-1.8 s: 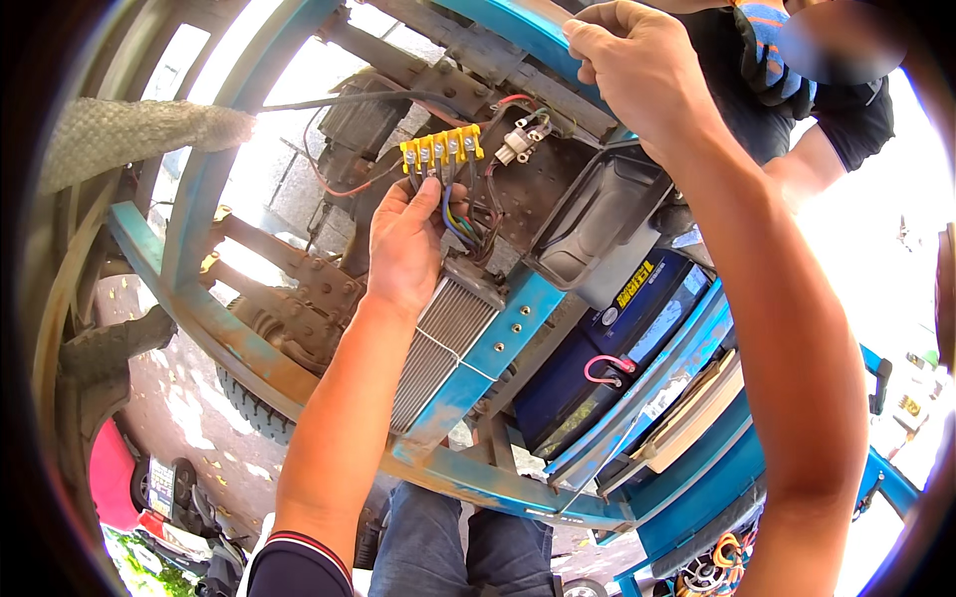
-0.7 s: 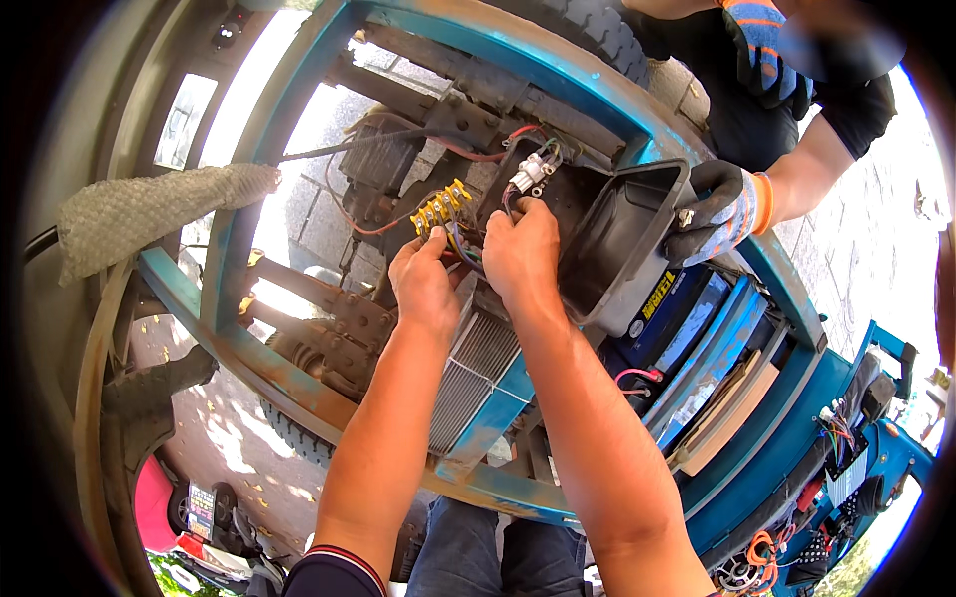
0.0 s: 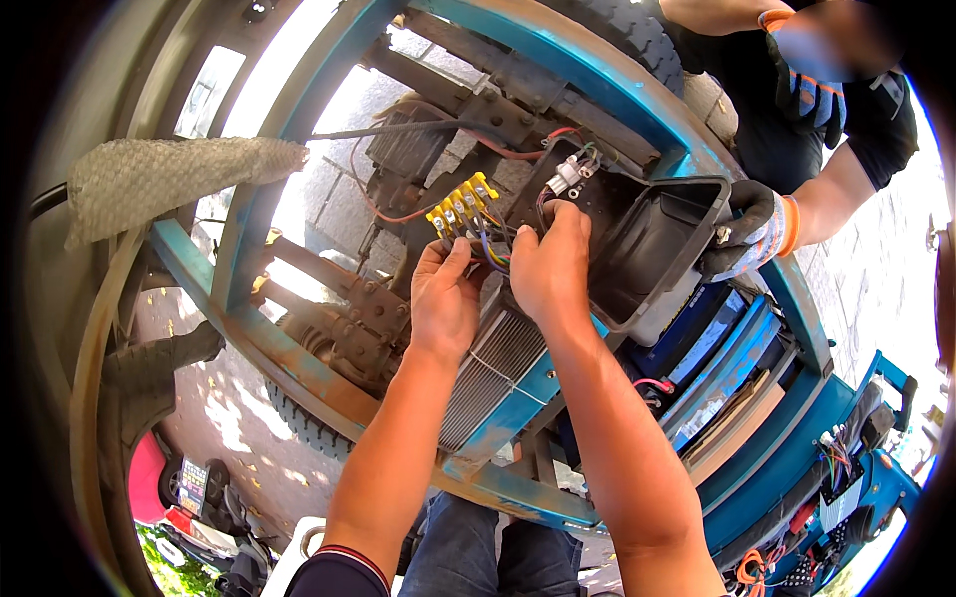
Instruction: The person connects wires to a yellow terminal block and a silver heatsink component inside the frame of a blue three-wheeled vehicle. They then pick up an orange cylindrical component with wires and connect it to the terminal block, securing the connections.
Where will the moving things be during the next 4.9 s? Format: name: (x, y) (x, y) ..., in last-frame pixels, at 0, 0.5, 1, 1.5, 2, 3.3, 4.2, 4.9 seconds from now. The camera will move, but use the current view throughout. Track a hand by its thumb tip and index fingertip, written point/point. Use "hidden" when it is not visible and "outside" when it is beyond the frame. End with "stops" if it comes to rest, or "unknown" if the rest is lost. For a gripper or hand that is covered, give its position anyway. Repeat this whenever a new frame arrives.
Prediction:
yellow terminal block: (462, 204) (470, 213) (489, 206) (488, 209) (484, 201) (475, 214) (458, 192) (391, 192)
left hand: (460, 239)/(464, 237) (459, 252)/(469, 247) (450, 190)/(475, 212) (445, 191)/(462, 199) (446, 190)/(463, 198) (436, 199)/(454, 199) (430, 191)/(441, 195) (366, 207)/(377, 206)
right hand: (529, 228)/(550, 205) (502, 239)/(497, 224) (511, 239)/(503, 223) (499, 245)/(497, 238) (508, 239)/(511, 235) (491, 252)/(498, 234) (487, 262)/(504, 243) (464, 269)/(475, 243)

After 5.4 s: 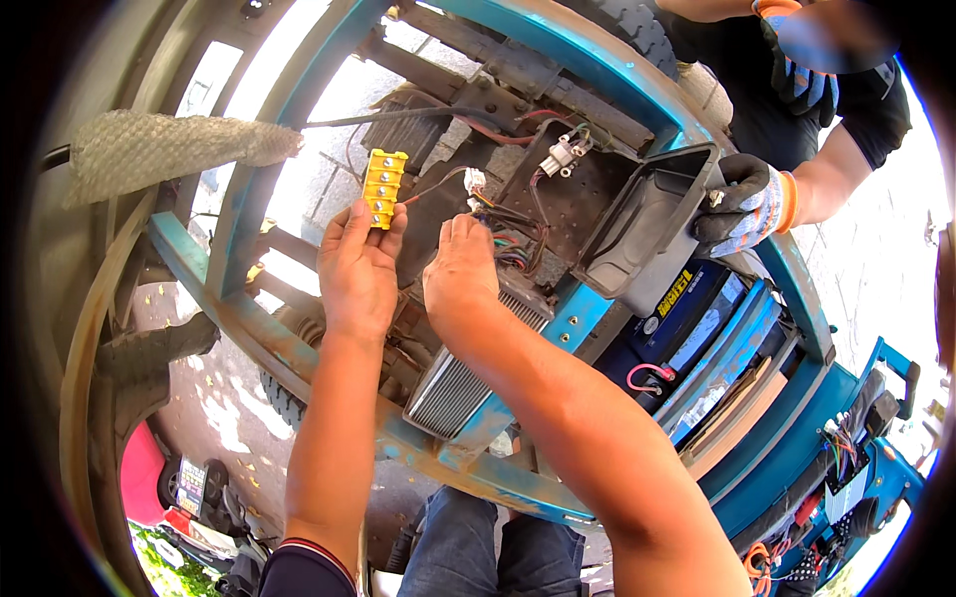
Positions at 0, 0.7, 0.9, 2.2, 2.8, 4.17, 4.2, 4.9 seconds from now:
yellow terminal block: (382, 188) (374, 196) (378, 195) (475, 370) (469, 382) stops
left hand: (357, 204)/(369, 203) (349, 211)/(364, 211) (352, 212)/(368, 209) (454, 381)/(443, 375) (513, 168)/(512, 160) (552, 156)/(559, 158) (553, 157)/(560, 158) (565, 143)/(567, 153)
right hand: (453, 280)/(458, 257) (446, 272)/(460, 238) (455, 274)/(467, 227) (579, 414)/(591, 388) (482, 258)/(527, 208) (537, 187)/(531, 195) stops

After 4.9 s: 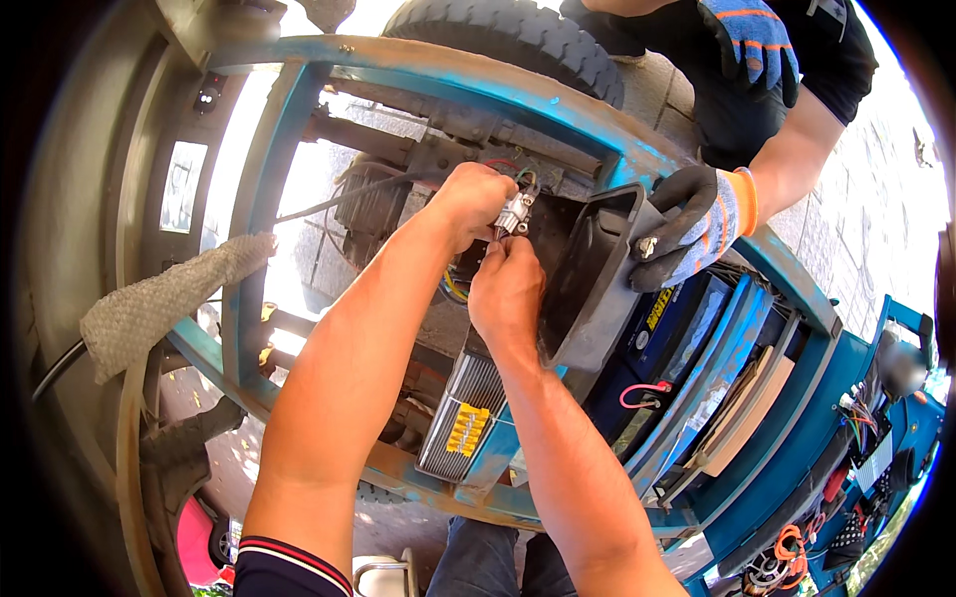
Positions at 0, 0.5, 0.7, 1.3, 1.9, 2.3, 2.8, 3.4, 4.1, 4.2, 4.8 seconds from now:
left hand: (515, 190)/(519, 199) (519, 191)/(519, 195) (525, 183)/(522, 189) (514, 186)/(518, 193) (519, 192)/(524, 204) (514, 185)/(516, 197) (518, 189)/(540, 209) (511, 177)/(522, 193) (354, 256)/(363, 262) (341, 265)/(344, 265) (328, 263)/(326, 251)
right hand: (496, 242)/(498, 247) (496, 236)/(495, 250) (497, 226)/(491, 249) (501, 224)/(494, 247) (504, 224)/(494, 248) (507, 222)/(497, 247) (514, 221)/(499, 246) (497, 228)/(490, 253) (411, 369)/(426, 316) (397, 381)/(410, 325) (564, 537)/(589, 510)

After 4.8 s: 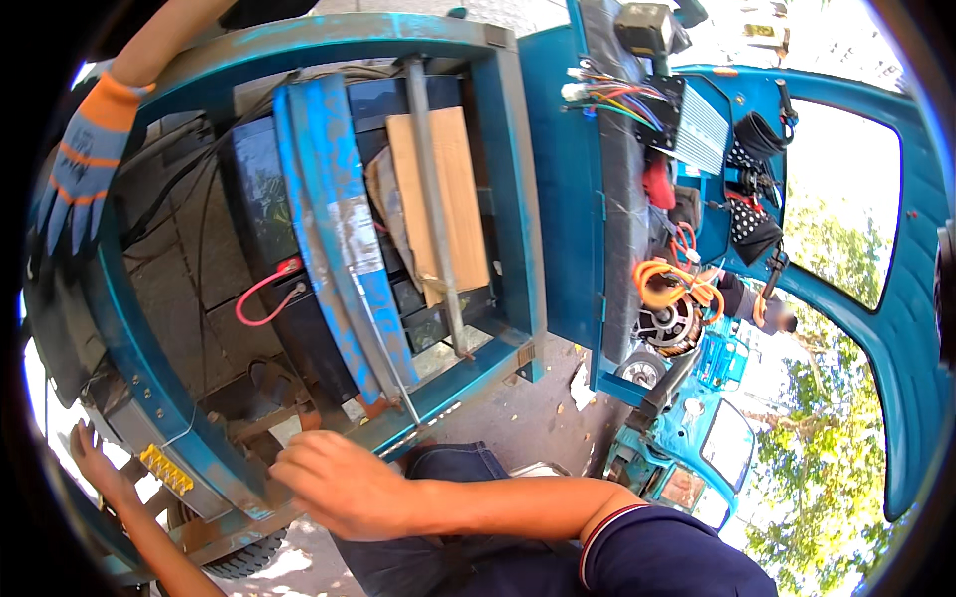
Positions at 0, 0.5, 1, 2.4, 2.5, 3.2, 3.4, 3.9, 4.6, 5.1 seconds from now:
large silver finned controller with colored wires: (696, 127) (696, 127) (696, 127) (742, 143) (741, 147) hidden hidden (102, 507) (161, 521) hidden
left hand: (79, 427)/(76, 418) (181, 398)/(145, 359) (660, 145)/(655, 103) (727, 99)/(694, 114) (726, 100)/(693, 121) unknown
right hand: (303, 505)/(279, 469) (514, 429)/(516, 383) (589, 416)/(595, 386) (574, 447)/(570, 428) (573, 448)/(569, 429) (497, 460)/(481, 431) (384, 482)/(346, 432) (267, 524)/(235, 494) (228, 576)/(150, 477) unknown

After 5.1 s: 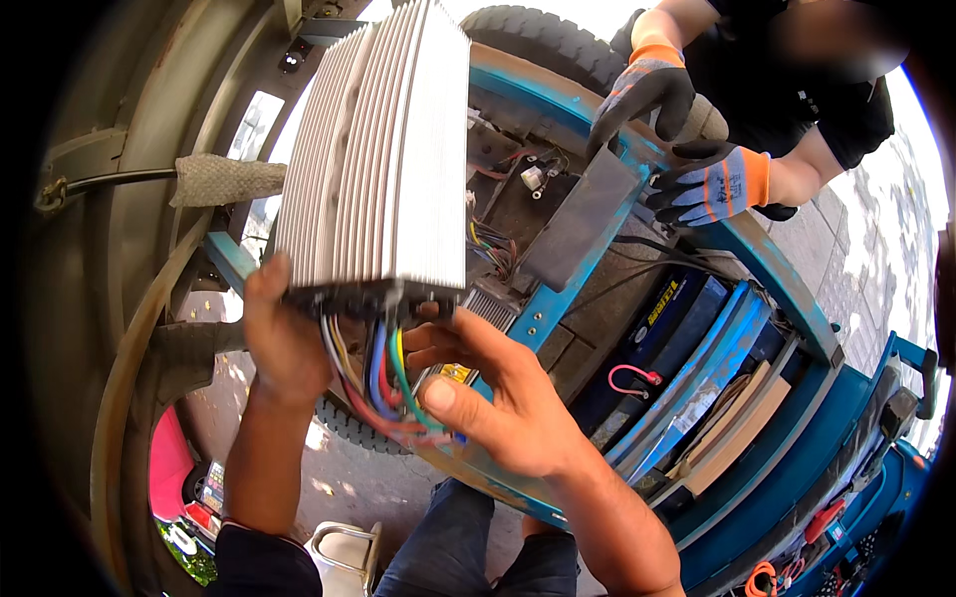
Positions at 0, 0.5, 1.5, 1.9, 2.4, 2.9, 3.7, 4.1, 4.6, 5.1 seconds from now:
large silver finned controller with colored wires: (379, 164) (479, 39) (477, 29) (468, 16) (457, 40) (342, 129) (355, 86) (362, 88) stops
left hand: (267, 249)/(344, 239) (430, 58)/(472, 78) (448, 27)/(486, 55) outside/(490, 9) (397, 31)/(450, 44) (306, 168)/(343, 138) (347, 88)/(361, 89) (364, 129)/(373, 142) (401, 164)/(404, 145) (446, 345)/(423, 310)
right hand: (414, 393)/(425, 305) (418, 267)/(468, 207) (434, 202)/(447, 168) (431, 179)/(426, 153) (536, 304)/(518, 286) (582, 155)/(569, 136) (508, 73)/(510, 85) (509, 99)/(516, 101) (629, 149)/(618, 99) (702, 495)/(707, 482)

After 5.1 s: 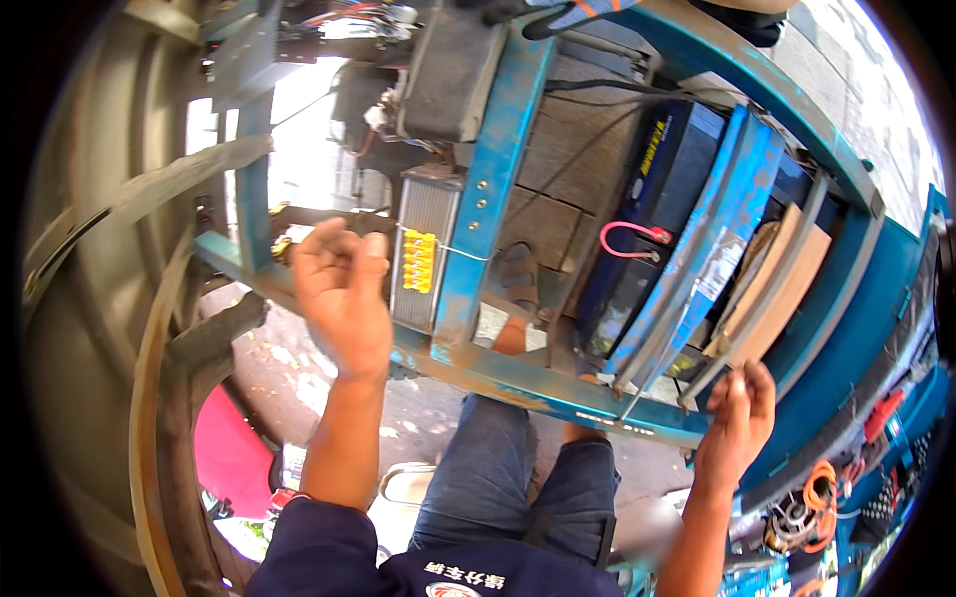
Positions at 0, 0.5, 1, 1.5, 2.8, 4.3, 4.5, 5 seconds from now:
yellow terminal block: (418, 261) (412, 258) (415, 272) (407, 270) (571, 417) (571, 417) (571, 417) hidden
red-handled scissors: hidden hidden hidden hidden (847, 494) (836, 547) stops
left hand: (377, 244)/(343, 216) (430, 281)/(391, 261) (429, 296)/(406, 280) (427, 298)/(401, 278) (738, 515)/(758, 504) (817, 506)/(822, 506) stops
right hand: (740, 380)/(744, 361) (723, 425)/(733, 407) (697, 390)/(706, 368) (653, 376)/(668, 350) (834, 513)/(845, 506) (837, 554)/(821, 563) (838, 554)/(820, 569) (836, 552)/(818, 577)

